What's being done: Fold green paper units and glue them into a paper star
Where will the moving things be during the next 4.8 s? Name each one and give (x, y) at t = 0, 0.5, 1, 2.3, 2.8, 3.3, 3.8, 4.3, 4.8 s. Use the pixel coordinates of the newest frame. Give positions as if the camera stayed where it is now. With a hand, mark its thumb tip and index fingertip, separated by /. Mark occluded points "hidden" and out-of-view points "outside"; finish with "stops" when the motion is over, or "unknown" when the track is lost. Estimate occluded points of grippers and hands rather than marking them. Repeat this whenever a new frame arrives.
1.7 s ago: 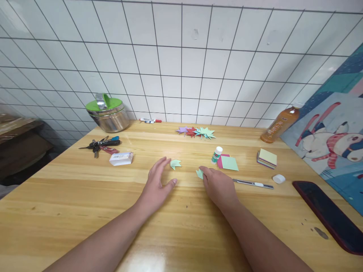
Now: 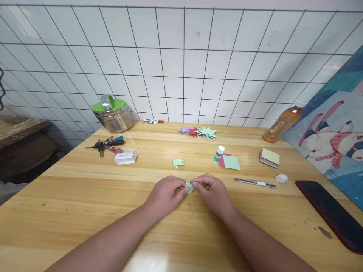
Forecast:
left hand: (187, 188)/(189, 193) (194, 197)/(192, 180) (190, 187)/(191, 186) (192, 187)/(191, 189) (191, 187)/(189, 190) unknown
right hand: (194, 183)/(191, 184) (194, 180)/(192, 182) (197, 179)/(192, 181) (193, 182)/(195, 186) (198, 176)/(197, 180) (192, 182)/(193, 186) (191, 186)/(195, 190) (195, 189)/(196, 194) (195, 185)/(196, 190)

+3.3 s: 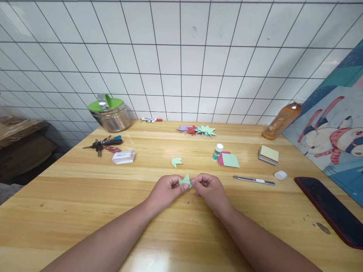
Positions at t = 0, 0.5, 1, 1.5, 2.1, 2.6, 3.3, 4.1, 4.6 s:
folded green paper unit: (185, 181) (185, 180) (185, 180) (188, 184) (195, 176) (195, 174) (196, 177) stops
glue stick: (217, 152) (217, 152) (217, 152) (217, 152) (217, 152) (216, 154) (218, 170) (205, 172) (203, 167)
right hand: (191, 180)/(192, 184) (190, 184)/(194, 189) (193, 187)/(194, 193) (193, 183)/(195, 188) (210, 169)/(209, 171) (215, 158)/(221, 150) (215, 171)/(214, 168) (201, 174)/(204, 174) (200, 169)/(202, 167)

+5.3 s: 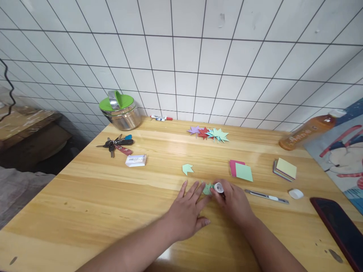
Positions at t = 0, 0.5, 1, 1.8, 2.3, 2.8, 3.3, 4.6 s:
folded green paper unit: (187, 168) (187, 168) (187, 168) (187, 168) (186, 167) (209, 218) (227, 197) (212, 188)
glue stick: (218, 188) (239, 168) (234, 165) (227, 160) stops
left hand: (211, 221)/(212, 195) (211, 222)/(212, 196) (207, 214)/(209, 201) (178, 168)/(176, 163) (187, 168)/(183, 167) (206, 218)/(212, 212) (213, 215)/(211, 199) (209, 216)/(212, 198)
right hand: (213, 188)/(215, 186) (242, 178)/(244, 176) unknown

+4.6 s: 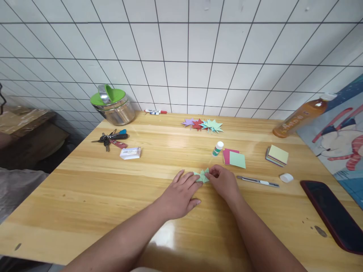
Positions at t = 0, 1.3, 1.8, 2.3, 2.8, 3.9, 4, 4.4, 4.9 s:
right hand: (208, 173)/(209, 175) (207, 175)/(209, 176) (207, 175)/(209, 175) (207, 175)/(209, 176) (205, 175)/(210, 176) (217, 166)/(214, 166) (220, 176)/(214, 171) (214, 192)/(203, 182) (212, 191)/(202, 184)

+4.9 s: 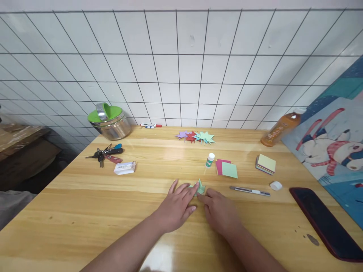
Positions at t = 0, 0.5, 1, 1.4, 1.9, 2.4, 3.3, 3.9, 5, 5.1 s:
folded green paper unit: (201, 188) (192, 189) (191, 182) (186, 189) (187, 197) (186, 199) (190, 199) (190, 198) (185, 184) (185, 181)
folded green paper unit: (194, 186) (186, 193) (184, 181) (177, 188) (182, 192) (182, 192) (187, 190) (188, 189) (182, 177) (182, 173)
left hand: (195, 206)/(201, 185) (168, 178)/(167, 168) (183, 191)/(178, 172) (185, 191)/(185, 194) (189, 201)/(188, 201) (187, 199)/(186, 201) (187, 198)/(184, 202) (187, 196)/(185, 201) (180, 183)/(180, 188) (180, 182)/(181, 184)
right hand: (208, 203)/(197, 197) (202, 189)/(199, 182) (198, 186)/(196, 187) (188, 194)/(191, 178) (190, 191)/(189, 192) (188, 193)/(190, 197) (189, 192)/(193, 197) (188, 193)/(193, 200) (234, 178)/(232, 167) (233, 179)/(228, 167)

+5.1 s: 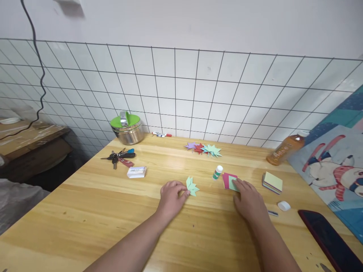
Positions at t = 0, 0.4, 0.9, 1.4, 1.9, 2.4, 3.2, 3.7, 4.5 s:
green paper sheet: (234, 183) (236, 184) (236, 185) (194, 209) (200, 208) (200, 207) (201, 204) (198, 204) (201, 204)
left hand: (188, 191)/(188, 193) (185, 190)/(187, 186) (190, 198)/(193, 201) (191, 202)/(197, 206) (196, 205)/(200, 213) (197, 211)/(198, 215) (199, 211)/(198, 219) stops
right hand: (239, 194)/(235, 181) (237, 191)/(233, 183) (242, 191)/(239, 188) (199, 218)/(190, 214) (201, 207)/(201, 212) (202, 206)/(203, 209) (204, 205)/(204, 206) (202, 205)/(203, 208) (211, 202)/(209, 201)

